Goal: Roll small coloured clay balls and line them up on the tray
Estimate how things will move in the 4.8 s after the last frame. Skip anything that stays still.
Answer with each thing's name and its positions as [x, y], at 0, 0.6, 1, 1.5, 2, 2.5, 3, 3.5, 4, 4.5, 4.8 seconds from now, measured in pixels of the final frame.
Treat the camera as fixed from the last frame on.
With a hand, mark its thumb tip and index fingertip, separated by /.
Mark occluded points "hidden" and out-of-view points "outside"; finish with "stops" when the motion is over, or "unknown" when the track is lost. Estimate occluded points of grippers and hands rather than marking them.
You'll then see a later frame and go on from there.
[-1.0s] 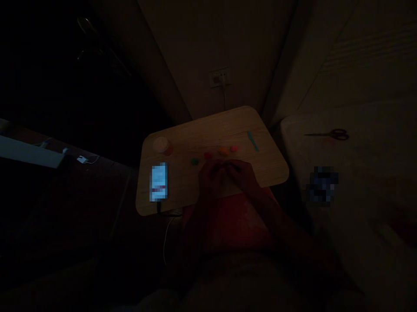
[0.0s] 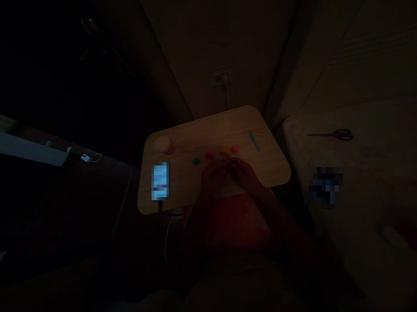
left hand: [226, 169]/[228, 162] [229, 170]/[228, 162] [226, 170]/[228, 160] [228, 167]/[226, 165] [224, 165]/[223, 169] [226, 167]/[229, 173] [226, 167]/[224, 176] [217, 163]/[217, 163] [226, 167]/[225, 167] [220, 165]/[221, 173] [235, 174]/[228, 172]
right hand: [229, 163]/[222, 163] [223, 170]/[218, 164] [225, 169]/[223, 168] [225, 170]/[223, 165] [225, 168]/[223, 167] [224, 169]/[225, 172] [227, 169]/[228, 172] [226, 171]/[229, 164] [227, 166]/[229, 167] [222, 173]/[225, 178] [227, 168]/[232, 175]

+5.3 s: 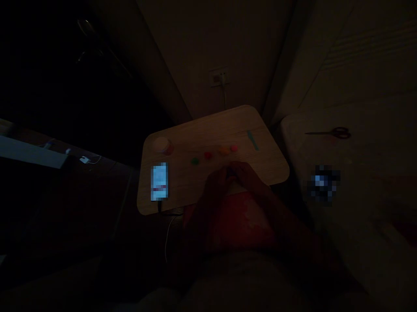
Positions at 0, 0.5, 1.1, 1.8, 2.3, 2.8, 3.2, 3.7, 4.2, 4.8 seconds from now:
dark purple clay piece: [229, 172] [227, 173] [226, 170] [227, 168] [226, 169] [223, 168] [222, 170] [222, 170] [224, 166] [221, 168]
left hand: [235, 175]/[230, 174] [231, 173]/[227, 186] [224, 170]/[226, 173] [230, 173]/[226, 178] [230, 178]/[224, 179] [231, 175]/[227, 166] [225, 169]/[224, 170] [222, 167]/[222, 174] [226, 171]/[226, 163] [229, 175]/[227, 170]
right hand: [228, 163]/[232, 175] [226, 168]/[227, 173] [229, 163]/[233, 172] [224, 168]/[230, 176] [226, 168]/[231, 175] [225, 166]/[227, 175] [220, 175]/[224, 176] [223, 172]/[224, 178] [226, 171]/[221, 174] [222, 170]/[214, 169]

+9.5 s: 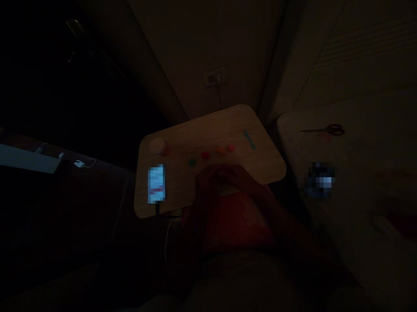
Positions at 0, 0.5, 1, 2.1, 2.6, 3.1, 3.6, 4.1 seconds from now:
left hand: [220, 171]/[225, 168] [224, 172]/[228, 159] [229, 177]/[227, 162] [225, 174]/[227, 160] [222, 172]/[225, 160] [224, 173]/[223, 169] [223, 173]/[226, 168] [225, 177]/[224, 159]
right hand: [217, 172]/[214, 176] [220, 170]/[221, 174] [223, 171]/[226, 178] [219, 170]/[223, 177] [221, 171]/[222, 175] [220, 172]/[220, 178] [220, 173]/[219, 176] [223, 169]/[228, 178]

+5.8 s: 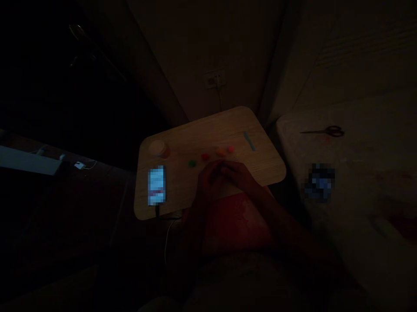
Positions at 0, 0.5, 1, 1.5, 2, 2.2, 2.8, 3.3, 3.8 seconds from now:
right hand: [220, 169]/[216, 168] [221, 170]/[222, 176] [225, 166]/[223, 174] [225, 174]/[225, 178] [223, 175]/[224, 178] [222, 173]/[221, 176] [220, 171]/[219, 175] [223, 168]/[218, 168] [219, 172]/[216, 169]

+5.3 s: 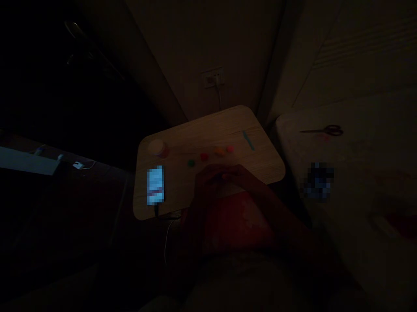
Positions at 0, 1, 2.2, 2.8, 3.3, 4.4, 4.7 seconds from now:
dark purple clay piece: [220, 173] [220, 170] [217, 172] [220, 171] [220, 171] [226, 168] [226, 168]
left hand: [227, 179]/[228, 173] [227, 176]/[227, 163] [218, 173]/[221, 171] [224, 175]/[227, 166] [223, 174]/[226, 165] [228, 177]/[229, 162] [228, 177]/[228, 162]
right hand: [220, 177]/[220, 182] [220, 171]/[217, 172] [216, 174]/[212, 175] [217, 176]/[214, 175] [220, 172]/[215, 173] [224, 174]/[219, 176] [223, 174]/[218, 175]

